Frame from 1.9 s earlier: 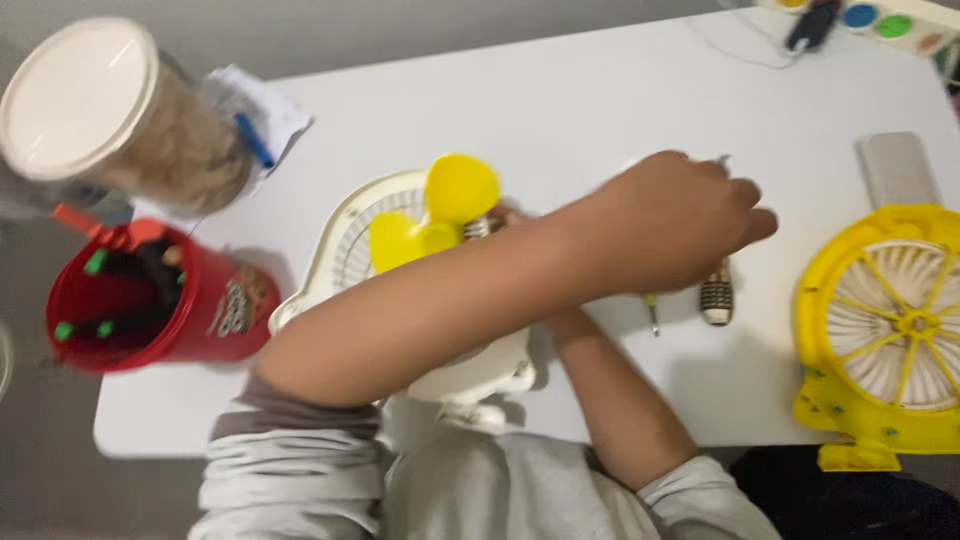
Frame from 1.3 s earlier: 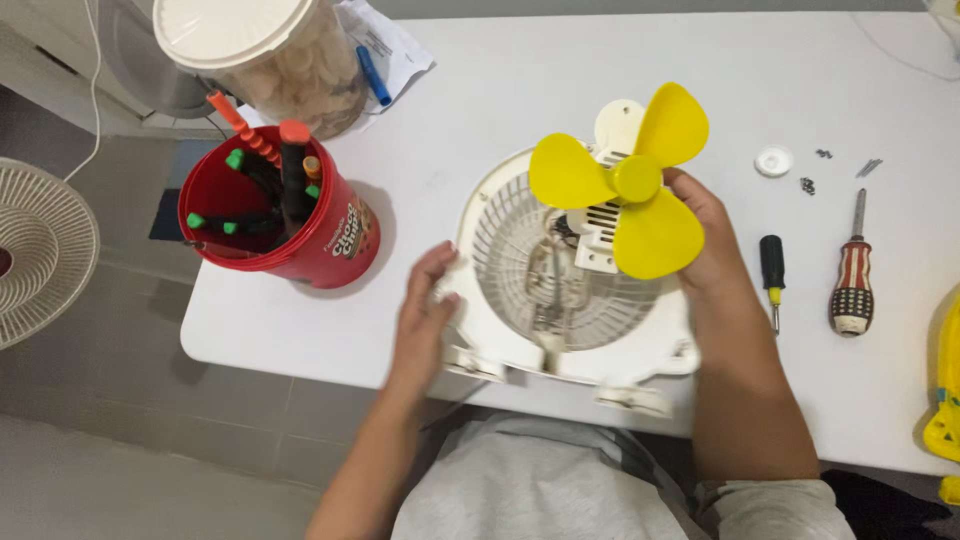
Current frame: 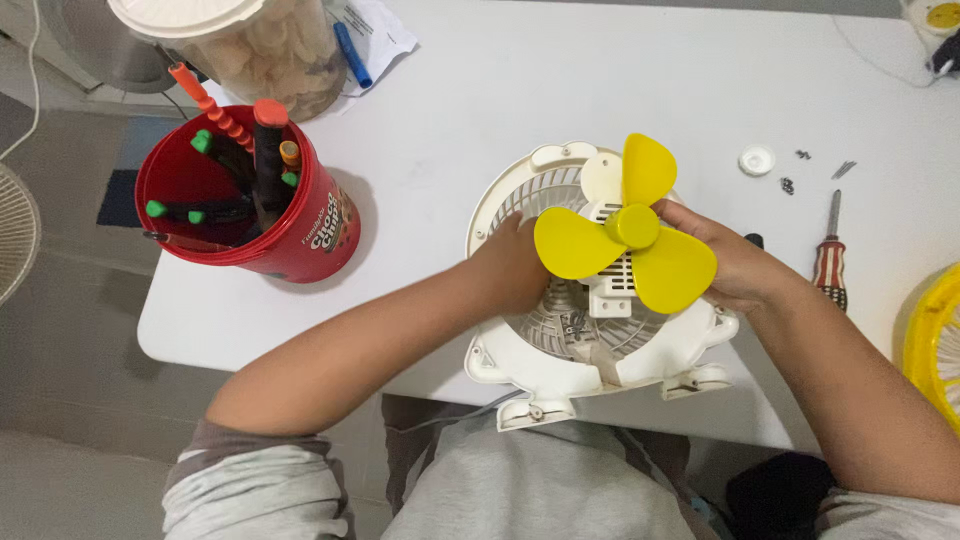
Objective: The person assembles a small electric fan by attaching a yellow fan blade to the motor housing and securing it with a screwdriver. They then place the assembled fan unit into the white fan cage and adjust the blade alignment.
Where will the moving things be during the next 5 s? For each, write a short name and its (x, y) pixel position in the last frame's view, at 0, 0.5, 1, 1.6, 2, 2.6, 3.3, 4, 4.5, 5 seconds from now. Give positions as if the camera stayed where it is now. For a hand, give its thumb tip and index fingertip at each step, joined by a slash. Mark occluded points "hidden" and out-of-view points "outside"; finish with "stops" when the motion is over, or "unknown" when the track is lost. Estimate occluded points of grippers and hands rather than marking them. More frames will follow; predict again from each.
yellow fan blade with white motor housing: (631, 231) (642, 206) (657, 191) (651, 186) (648, 202) (614, 231) (572, 293) (575, 260) (558, 249) (557, 242)
white fan cage: (588, 278) (590, 281) (589, 289) (588, 288) (588, 288) (589, 297) (581, 299) (581, 267) (577, 260) (574, 259)
left hand: (539, 279)/(555, 255) (518, 275)/(520, 267) (520, 314)/(527, 308) (523, 323)/(537, 301) (514, 325)/(529, 300) (532, 342)/(533, 315) (507, 440)/(531, 364) (583, 422)/(570, 347) (587, 417)/(573, 345) (484, 255)/(491, 223)
right hand: (643, 242)/(625, 201) (656, 216)/(635, 198) (663, 200)/(630, 186) (657, 192)/(620, 173) (663, 217)/(641, 210) (632, 247)/(612, 203) (592, 280)/(577, 273) (600, 243)/(585, 235) (579, 235)/(575, 224) (589, 209)/(592, 209)

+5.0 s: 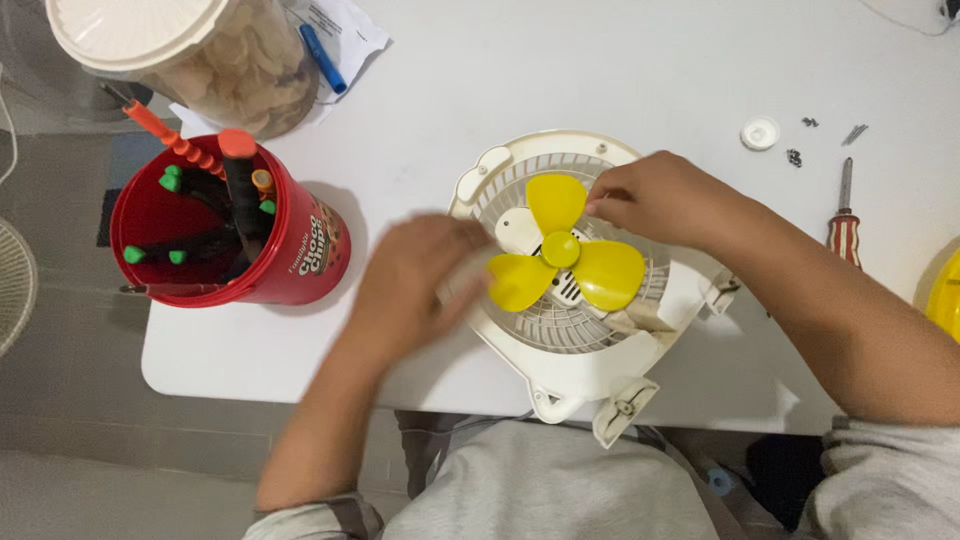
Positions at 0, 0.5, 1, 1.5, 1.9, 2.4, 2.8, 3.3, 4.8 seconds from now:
left hand: (481, 279)/(486, 245) (466, 299)/(468, 273) (508, 312)/(497, 298) (519, 297)/(515, 279) (539, 298)/(515, 280) (541, 300)/(536, 247) (538, 294)/(535, 255) (527, 346)/(527, 308) (608, 391)/(565, 302)
right hand: (591, 211)/(594, 209) (658, 295)/(674, 262) (646, 252)/(632, 217) (611, 291)/(620, 231) (594, 291)/(612, 245) (598, 287)/(613, 242) (618, 222)/(609, 226) (600, 262)/(587, 244) (592, 243)/(590, 224)

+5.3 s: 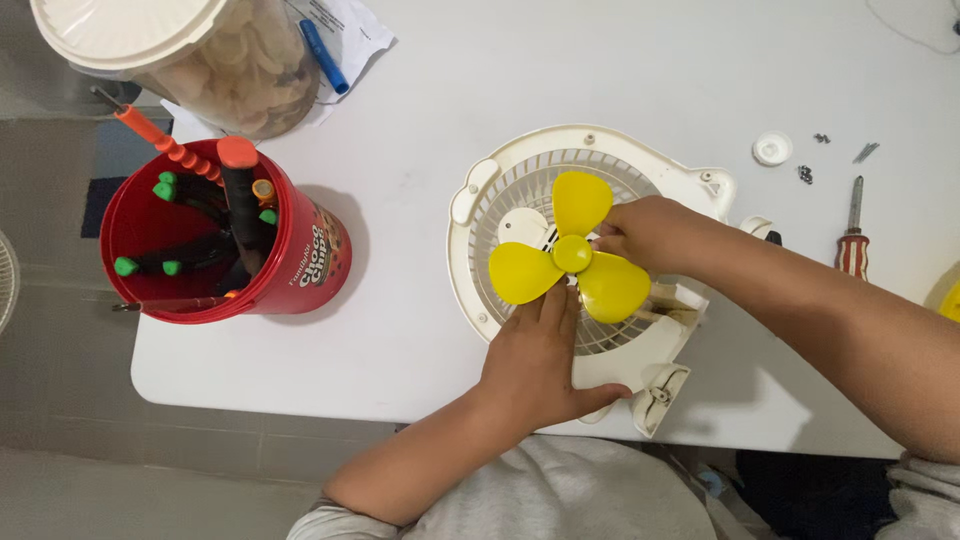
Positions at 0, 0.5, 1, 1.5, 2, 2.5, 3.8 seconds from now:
left hand: (623, 396)/(567, 287) (635, 409)/(573, 289) (506, 252)/(513, 233) (514, 224)/(523, 219) (519, 223)/(538, 224) (516, 225)/(524, 220) (549, 299)/(569, 232)
right hand: (599, 247)/(612, 242) (603, 245)/(621, 250) (611, 237)/(629, 233) (601, 236)/(610, 226) (592, 232)/(602, 230) (578, 301)/(579, 214) (580, 285)/(598, 208)

